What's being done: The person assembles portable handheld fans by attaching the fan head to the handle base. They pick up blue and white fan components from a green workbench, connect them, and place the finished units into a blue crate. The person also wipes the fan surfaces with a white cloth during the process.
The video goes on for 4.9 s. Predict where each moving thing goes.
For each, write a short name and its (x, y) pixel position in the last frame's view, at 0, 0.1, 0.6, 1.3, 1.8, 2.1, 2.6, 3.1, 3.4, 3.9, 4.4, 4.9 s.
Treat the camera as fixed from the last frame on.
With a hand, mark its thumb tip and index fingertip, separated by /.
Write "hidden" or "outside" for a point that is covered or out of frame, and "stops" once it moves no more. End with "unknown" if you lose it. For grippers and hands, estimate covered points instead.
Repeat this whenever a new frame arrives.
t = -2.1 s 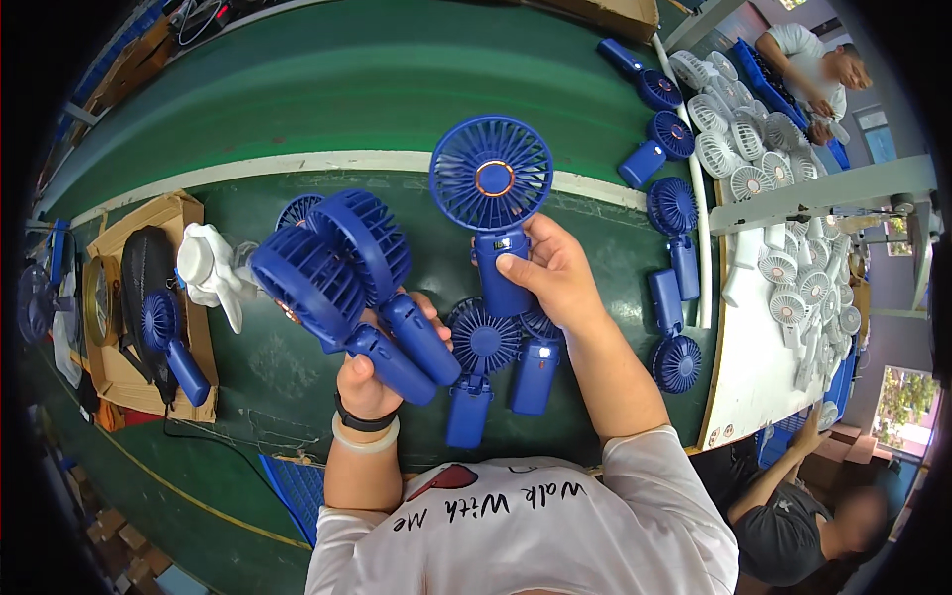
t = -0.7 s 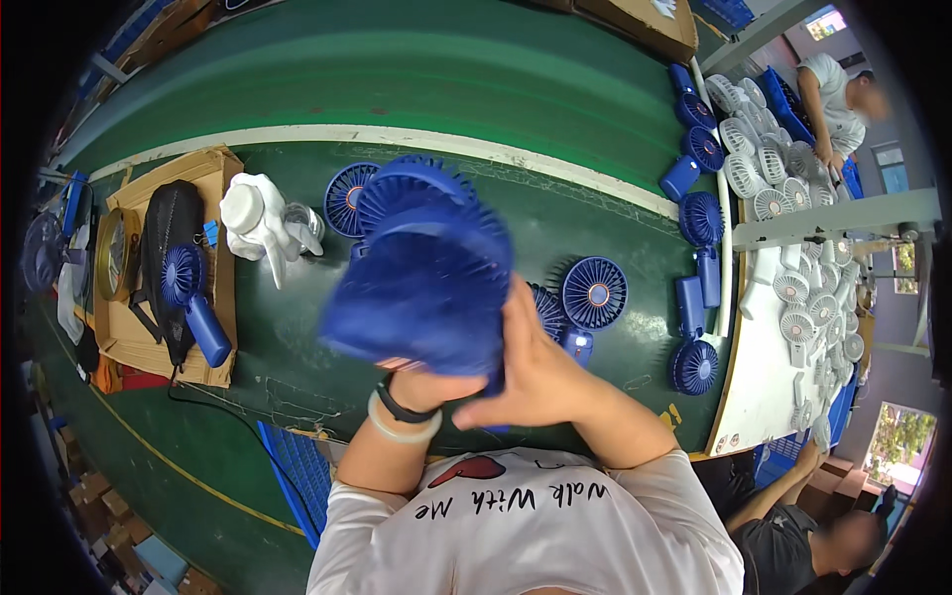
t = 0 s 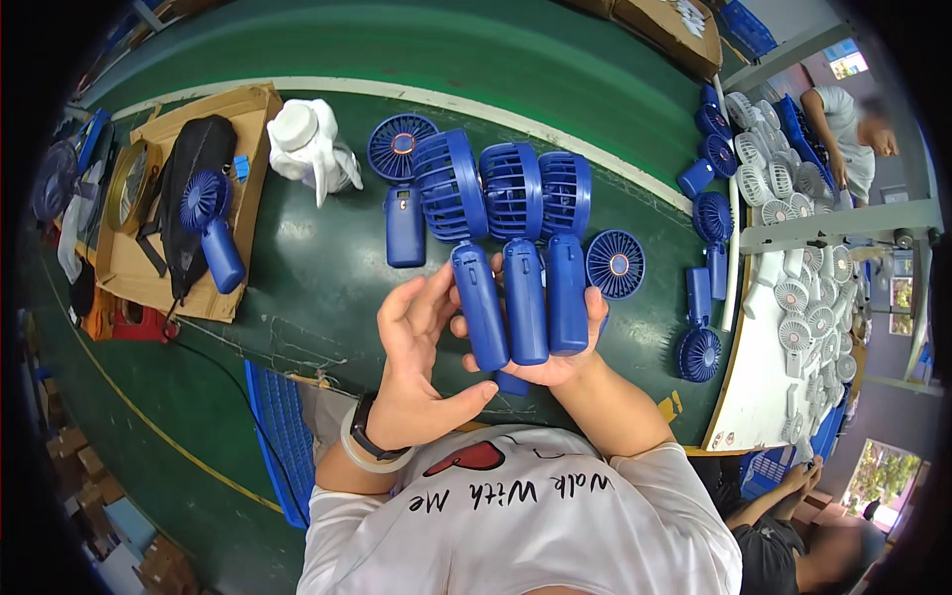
bunch of blue handheld fans: (509, 245) (500, 252) (418, 356) (357, 401) (376, 398) (375, 396) hidden hidden hidden hidden hidden hidden
blue handheld fan: (710, 164) (710, 164) (710, 164) (710, 164) (710, 164) (710, 164) (710, 164) (710, 164) (700, 166) (687, 84) (567, 131) (578, 130)
blue handheld fan: (711, 113) (711, 113) (711, 113) (711, 113) (711, 113) (711, 113) (711, 113) (711, 113) (711, 113) (711, 113) (711, 113) (690, 102)
left hand: (493, 390)/(426, 272) (488, 402)/(460, 297) (437, 434)/(375, 374) (381, 408)/(373, 417) (410, 398)/(410, 408) (405, 404)/(405, 409) (296, 393)/(290, 390) (422, 316)/(422, 306) (509, 280)/(512, 238) (599, 188)/(587, 149) (569, 205)/(570, 188) (556, 166)/(565, 169)
right hand: (607, 290)/(492, 259) (602, 299)/(484, 264) (455, 462)/(377, 378) (478, 399)/(442, 341) (550, 382)/(529, 331) (548, 382)/(531, 334) (582, 335)/(565, 296) (703, 163)/(718, 151) (689, 149)/(720, 143) (641, 130)/(671, 59) (612, 111)/(624, 63) (667, 124)/(691, 111)

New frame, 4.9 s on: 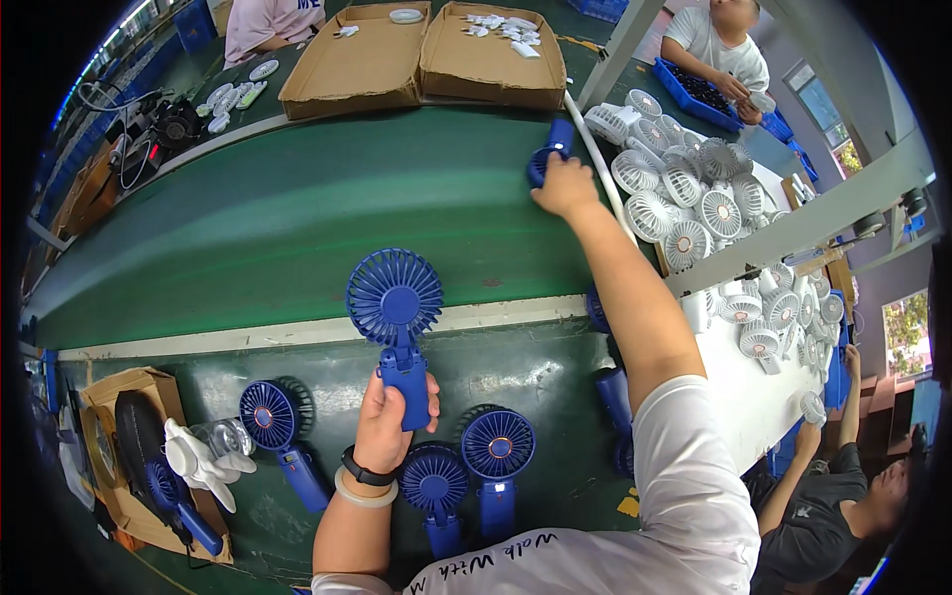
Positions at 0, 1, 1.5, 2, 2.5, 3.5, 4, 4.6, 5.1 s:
blue handheld fan: (399, 336) (385, 430) (353, 455) (351, 446) (346, 490) (173, 570) (183, 517) (208, 507) (207, 503)
blue handheld fan: (550, 156) (519, 324) (557, 323) (531, 322) (508, 322) (484, 368) stops
clear bottle wrapped in white cloth: (207, 454) (207, 454) (207, 454) (207, 454) (207, 454) (231, 448) (264, 509) (292, 505) (292, 518)
left hand: (395, 387)/(414, 365) (394, 464)/(400, 406) (351, 475)/(380, 448) (346, 468)/(377, 445) (373, 489)/(381, 438) (217, 575)/(201, 527) (229, 550)/(205, 506) (252, 542)/(221, 495) (238, 541)/(226, 490)
right hand: (536, 193)/(558, 160) (532, 390)/(511, 323) (568, 370)/(542, 320) (561, 357)/(517, 325) (528, 353)/(531, 319) (246, 480)/(201, 416) (276, 503)/(232, 492) (287, 509)/(256, 495) (306, 506)/(263, 494)

